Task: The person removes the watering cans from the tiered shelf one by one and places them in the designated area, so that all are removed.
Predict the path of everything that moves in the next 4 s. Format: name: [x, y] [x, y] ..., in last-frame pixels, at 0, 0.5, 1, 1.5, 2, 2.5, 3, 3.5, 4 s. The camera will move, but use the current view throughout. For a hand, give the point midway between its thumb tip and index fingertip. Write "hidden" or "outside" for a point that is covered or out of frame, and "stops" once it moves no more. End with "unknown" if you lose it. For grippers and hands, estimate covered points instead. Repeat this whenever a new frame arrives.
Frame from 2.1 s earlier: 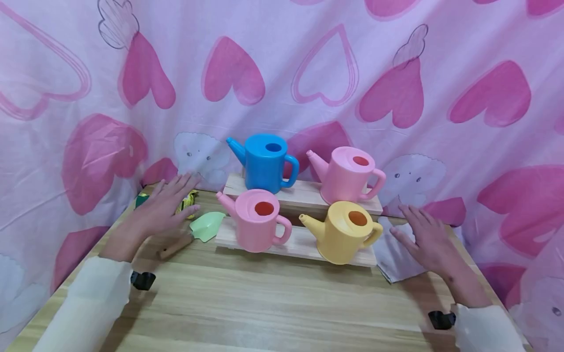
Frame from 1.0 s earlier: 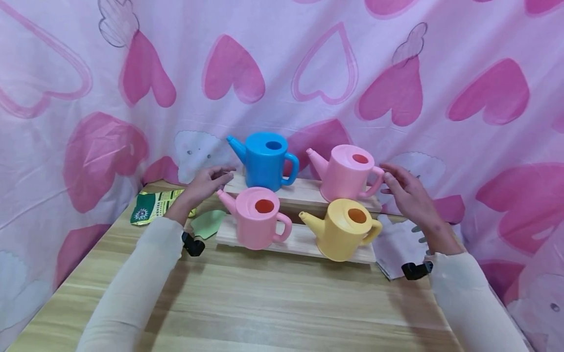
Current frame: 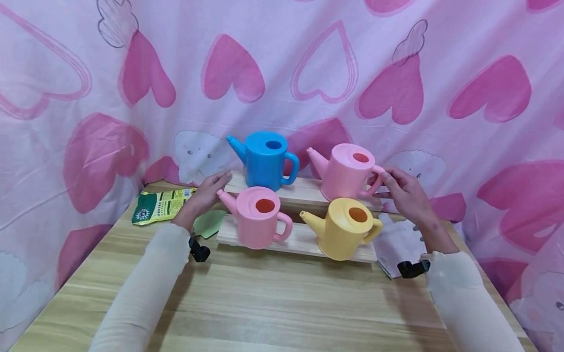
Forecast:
light pink watering can: [347, 172] [352, 169] [373, 161] [368, 163] [308, 214] [262, 266] [235, 283] [228, 284] [228, 284]
right hand: [377, 174] [382, 173] [409, 165] [410, 172] [354, 219] [301, 274] [267, 294] [257, 298] [256, 296]

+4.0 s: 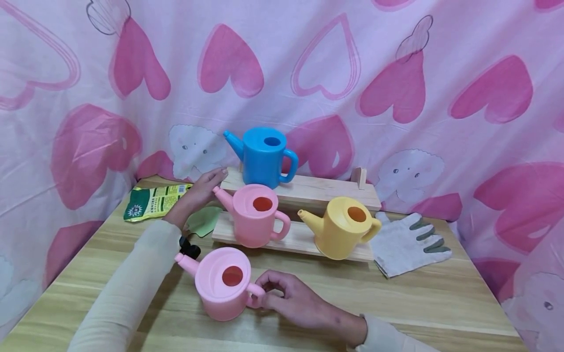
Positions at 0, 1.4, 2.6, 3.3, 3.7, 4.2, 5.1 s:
blue watering can: [264, 156] [264, 156] [263, 157] [268, 146] [275, 143] [294, 171] [299, 256]
right hand: [253, 297] [302, 149] [292, 158] [295, 153] [308, 151] [335, 179] [343, 264]

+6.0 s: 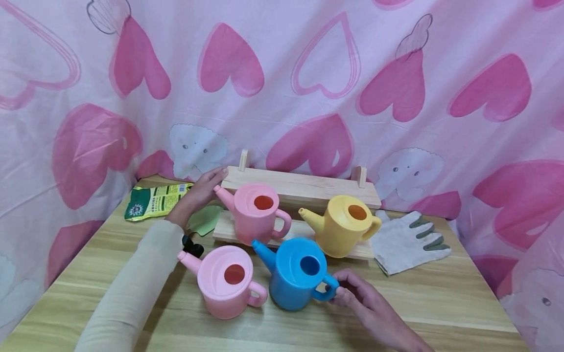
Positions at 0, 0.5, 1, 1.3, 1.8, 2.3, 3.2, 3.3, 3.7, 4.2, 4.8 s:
yellow watering can: [344, 226] [344, 226] [344, 226] [344, 226] [344, 226] [344, 226] [343, 226] [342, 226] [343, 226] [345, 227] [358, 234]
right hand: [334, 286] [331, 291] [330, 290] [337, 281] [379, 239] [391, 218] [376, 220] [376, 221] [375, 223] [379, 228] [397, 244]

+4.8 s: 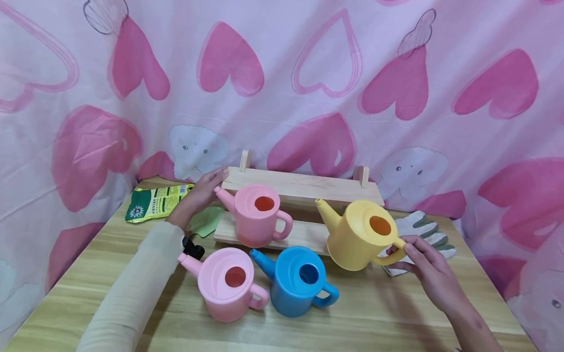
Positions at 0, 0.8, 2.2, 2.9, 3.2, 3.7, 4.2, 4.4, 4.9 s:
yellow watering can: [360, 236] [363, 265] [358, 275] stops
right hand: [401, 246] [403, 281] [388, 291] [389, 293] [394, 287] [392, 243] [342, 220] [324, 219] [294, 219]

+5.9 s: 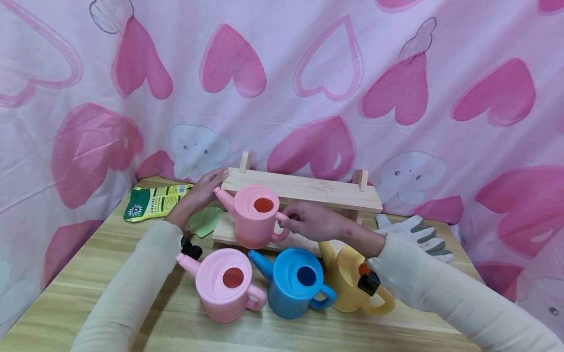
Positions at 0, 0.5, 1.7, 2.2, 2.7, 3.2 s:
coral pink watering can: [256, 216] [255, 216] [306, 184] [366, 190] [410, 217] [426, 253]
right hand: [278, 227] [280, 226] [341, 196] [404, 210] [453, 241] [468, 280]

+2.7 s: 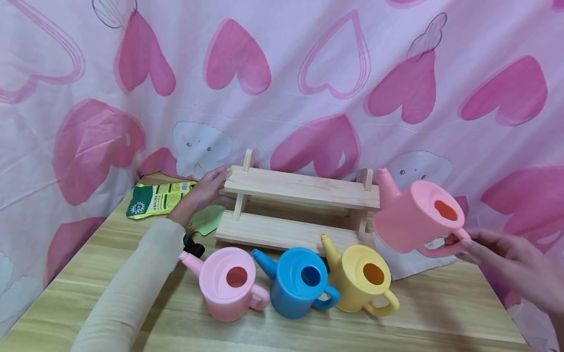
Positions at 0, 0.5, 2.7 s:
coral pink watering can: [416, 217] [432, 254] [422, 295]
right hand: [460, 243] [475, 282] [459, 316]

